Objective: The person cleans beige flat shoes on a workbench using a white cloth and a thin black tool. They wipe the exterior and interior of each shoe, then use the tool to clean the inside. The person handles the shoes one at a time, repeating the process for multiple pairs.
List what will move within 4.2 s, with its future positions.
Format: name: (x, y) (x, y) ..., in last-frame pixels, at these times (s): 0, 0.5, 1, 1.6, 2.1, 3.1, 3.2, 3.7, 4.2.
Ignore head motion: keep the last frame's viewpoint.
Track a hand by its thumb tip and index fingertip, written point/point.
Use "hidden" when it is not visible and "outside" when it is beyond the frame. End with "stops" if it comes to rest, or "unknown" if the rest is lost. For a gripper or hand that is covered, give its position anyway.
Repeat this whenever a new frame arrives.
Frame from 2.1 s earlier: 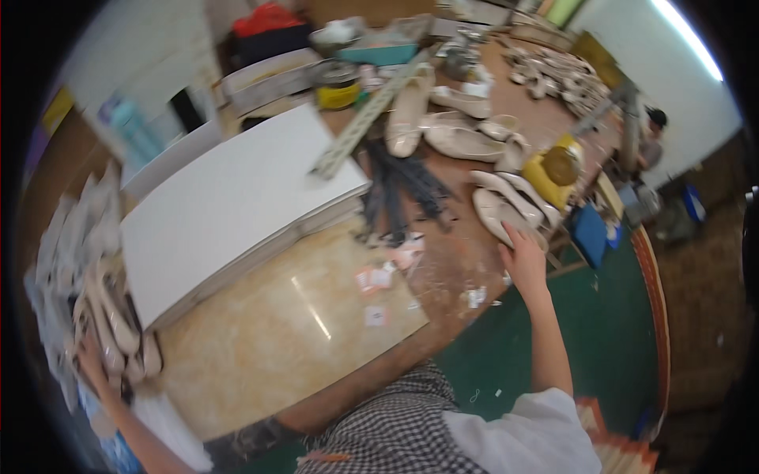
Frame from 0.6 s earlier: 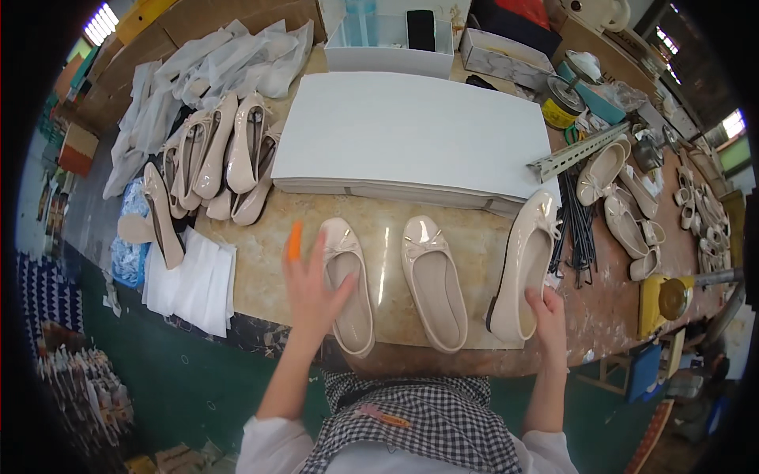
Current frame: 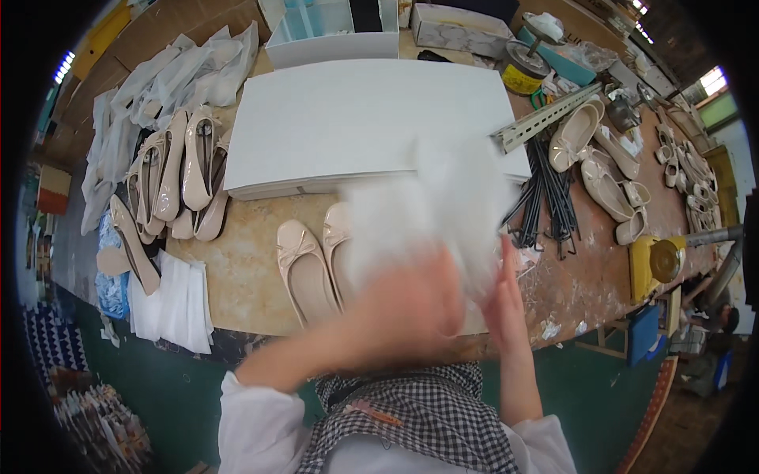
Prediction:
beige flat shoe with bow: (306, 275) (306, 275) (306, 275) (306, 275) (306, 275) (306, 275) (306, 275) (306, 275) (292, 281)
beige flat shoe with bow: (340, 249) (340, 249) (340, 249) (340, 249) (340, 249) (354, 284) (341, 261) stops
beige flat shoe with bow: (463, 254) (430, 261) (428, 268) (425, 262) stops
white tissue paper sheet: (427, 213) (435, 276) (431, 257) (424, 249) stops
white tissue paper sheet: hidden (361, 125) (361, 125) (357, 123) (356, 285) (351, 250) stops
white tissue paper sheet: hidden hidden hidden hidden (348, 125) (348, 125) (335, 124) (407, 312) (324, 314)
left hand: (437, 268)/(428, 259) (397, 255)/(406, 243) (457, 346)/(439, 342) (375, 132)/(370, 112) (367, 278)/(350, 254) (407, 171)/(391, 136) (359, 120)/(348, 82) (397, 309)/(391, 292) (354, 340)/(350, 326)
right hand: (488, 274)/(485, 244) (439, 306)/(444, 258) (430, 268)/(434, 233) (470, 277)/(483, 237) (403, 296)/(404, 245) (374, 264)/(372, 229) (394, 283)/(389, 252) (418, 285)/(394, 256) (333, 291)/(316, 273)

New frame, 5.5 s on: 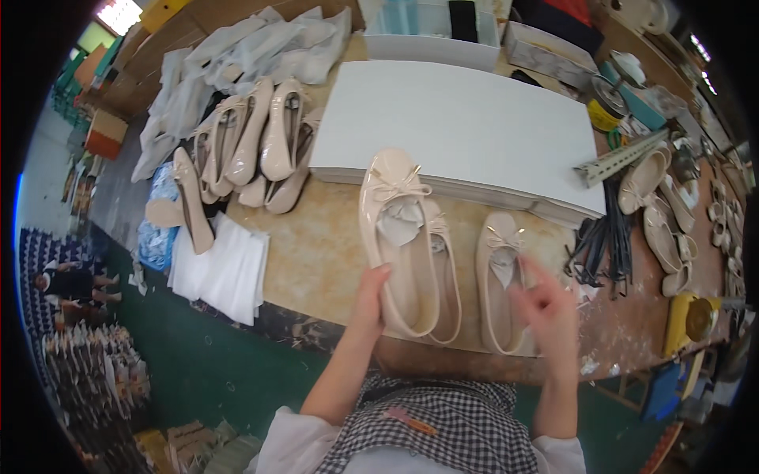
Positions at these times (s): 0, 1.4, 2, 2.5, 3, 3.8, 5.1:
beige flat shoe with bow: (398, 243) (316, 264) stops
beige flat shoe with bow: (442, 275) (419, 282) (412, 250) (388, 276) (371, 271) (371, 271) hidden
beige flat shoe with bow: (503, 282) (503, 282) (503, 282) (503, 282) (468, 285) (443, 277) hidden
beige flat shoe with bow: (661, 237) (661, 237) (661, 237) (661, 237) (661, 237) hidden (629, 264)
white tissue paper sheet: (503, 265) (503, 265) (503, 265) (503, 265) (470, 266) hidden hidden
white tissue paper sheet: (438, 244) (423, 248) (415, 221) hidden hidden hidden hidden
thin black plastic rod: hidden (619, 244) (438, 246) (397, 282) (369, 280) (369, 280) hidden
thin black plastic rod: hidden hidden hidden hidden (592, 263) (460, 293) hidden
left hand: (379, 263)/(395, 256) (396, 280)/(422, 280) (398, 264)/(408, 252) (393, 280)/(376, 254) (436, 286)/(462, 291) (448, 303)/(443, 284) (596, 299)/(619, 275)
right hand: (520, 288)/(526, 270) (606, 271)/(612, 263) (453, 292)/(451, 260) (560, 266)/(559, 262) (582, 275)/(587, 262) (456, 319)/(459, 293) (637, 264)/(634, 259)

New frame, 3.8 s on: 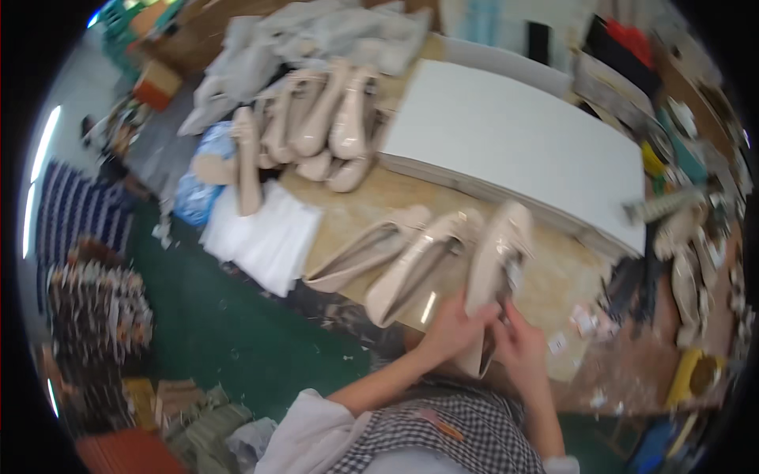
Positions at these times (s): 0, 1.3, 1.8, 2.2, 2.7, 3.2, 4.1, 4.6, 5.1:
beige flat shoe with bow: (495, 282) hidden hidden hidden hidden (319, 109) stops
beige flat shoe with bow: hidden (650, 308) (661, 316) (656, 292) (458, 272) (473, 266) stops
beige flat shoe with bow and tag: hidden (698, 295) (697, 343) (636, 361) (631, 362) (648, 347) (515, 290) stops
beige flat shoe with bow and tag: hidden (691, 327) (691, 327) (691, 327) (655, 369) (663, 348) (563, 290) (551, 294) (567, 291)
white tissue paper sheet: hidden hidden hidden hidden (546, 161) (525, 149) (548, 325) (557, 280) (567, 282)
left hand: (490, 310)/(486, 291) (618, 334)/(642, 315) (626, 357)/(628, 349) (604, 355)/(616, 346) (446, 343)/(450, 326) (522, 142)/(521, 105) (544, 309)/(549, 289) (539, 380)/(537, 343) (573, 224)/(592, 182)
right hand: (493, 326)/(500, 302) (658, 310)/(656, 305) (678, 343)/(696, 340) (673, 348)/(688, 341) (634, 385)/(650, 380) (650, 378)/(659, 359) (537, 355)/(571, 303) (551, 289)/(554, 264) (567, 294)/(584, 268)

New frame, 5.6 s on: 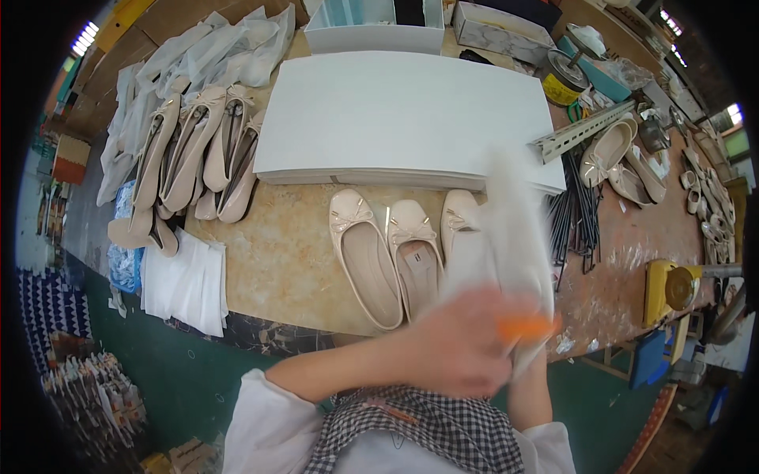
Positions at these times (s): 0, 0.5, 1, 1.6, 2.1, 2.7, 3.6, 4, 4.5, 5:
beige flat shoe with bow: (365, 258) (365, 258) (365, 258) (365, 258) (365, 258) (365, 258) (368, 258) (363, 260) (363, 260) (355, 270)
white tissue paper sheet: (504, 255) (505, 222) (415, 255) (411, 247) stops
white tissue paper sheet: hidden hidden (392, 121) (397, 114) (398, 117) (502, 255) (359, 242) stops
left hand: (506, 354)/(513, 335) (445, 275)/(434, 255) (458, 343)/(438, 304) (430, 145)/(419, 111) (439, 159)/(428, 122) (469, 323)/(461, 309) (412, 324)/(402, 321) (374, 324)/(362, 282) (313, 351)/(391, 300) (338, 284)/(329, 257)
right hand: (508, 276)/(493, 249) (454, 266)/(457, 239) (421, 258)/(419, 226) (465, 293)/(472, 254) (498, 275)/(514, 233) (499, 269)/(485, 243) (367, 246)/(358, 227) (368, 239)/(361, 205) (397, 392)/(366, 350) (585, 257)/(588, 258)

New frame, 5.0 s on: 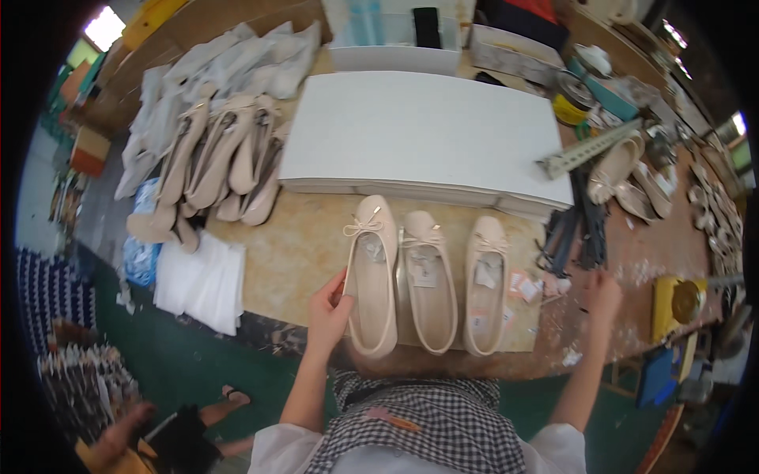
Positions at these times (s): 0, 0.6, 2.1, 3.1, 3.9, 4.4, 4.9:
beige flat shoe with bow: (371, 276) (379, 250) (317, 271) (317, 271) (317, 271) (317, 271) (309, 278)
beige flat shoe with bow and tag: (428, 282) (428, 282) (393, 248) (348, 284) (348, 284) (348, 284) (370, 261)
beige flat shoe with bow and tag: (486, 286) (486, 286) (486, 286) (487, 284) (391, 244) (389, 251) (383, 297)
white tissue paper sheet: (487, 269) (487, 269) (487, 269) (487, 270) (392, 235) hidden hidden
white tissue paper sheet: (423, 255) (423, 255) (391, 215) hidden hidden hidden hidden
white tissue paper sheet: (371, 248) (380, 223) hidden hidden hidden hidden hidden
thin black plastic rod: hidden (403, 243) (308, 280) (308, 280) (308, 280) (308, 280) hidden
thin black plastic rod: hidden hidden (434, 259) (343, 291) (343, 291) (343, 291) hidden
thin black plastic rod: hidden hidden hidden (576, 228) (420, 251) (401, 244) hidden
left hand: (353, 290)/(346, 264) (378, 275)/(374, 250) (373, 263)/(393, 256) (463, 304)/(455, 273) (376, 270)/(384, 248) (401, 299)/(406, 266) (357, 301)/(363, 277)
right hand: (593, 271)/(597, 273) (425, 290)/(421, 271) (452, 312)/(448, 281) (568, 242)/(575, 248) (447, 303)/(434, 281) (416, 282)/(415, 258) (465, 291)/(456, 271)

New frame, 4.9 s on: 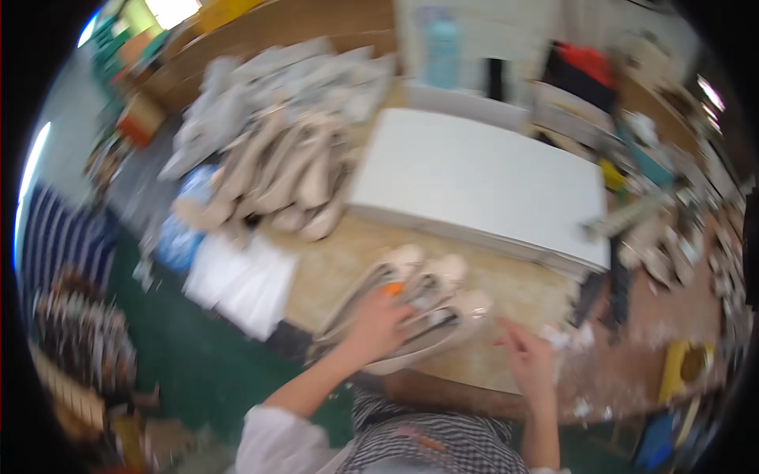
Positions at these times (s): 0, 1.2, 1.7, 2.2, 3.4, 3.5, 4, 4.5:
beige flat shoe with bow and tag: hidden (643, 228) (610, 282) (365, 319) (368, 303) stops
beige flat shoe with bow and tag: hidden (642, 334) (624, 338) (543, 313) (408, 318) stops
beige flat shoe with bow: (663, 265) (663, 265) (653, 322) (580, 321) (461, 310) stops
small pink and white tag: hidden hidden hidden hidden (553, 339) (553, 339) (552, 338) (531, 396)
thin clear tag fastener: hidden hidden hidden hidden hidden hidden (592, 367) (542, 383)
left hand: (403, 331)/(414, 311) (636, 253)/(637, 240) (580, 264)/(591, 268) (331, 323)/(332, 326) (399, 367)/(416, 349) (435, 353)/(452, 341) (548, 341)/(558, 328) (529, 396)/(524, 395)
right hand: (507, 337)/(502, 318) (656, 347)/(654, 338) (643, 350)/(643, 337) (624, 325)/(636, 281) (603, 333)/(608, 323) (608, 333)/(613, 326) (597, 372)/(597, 371) (544, 390)/(546, 382)

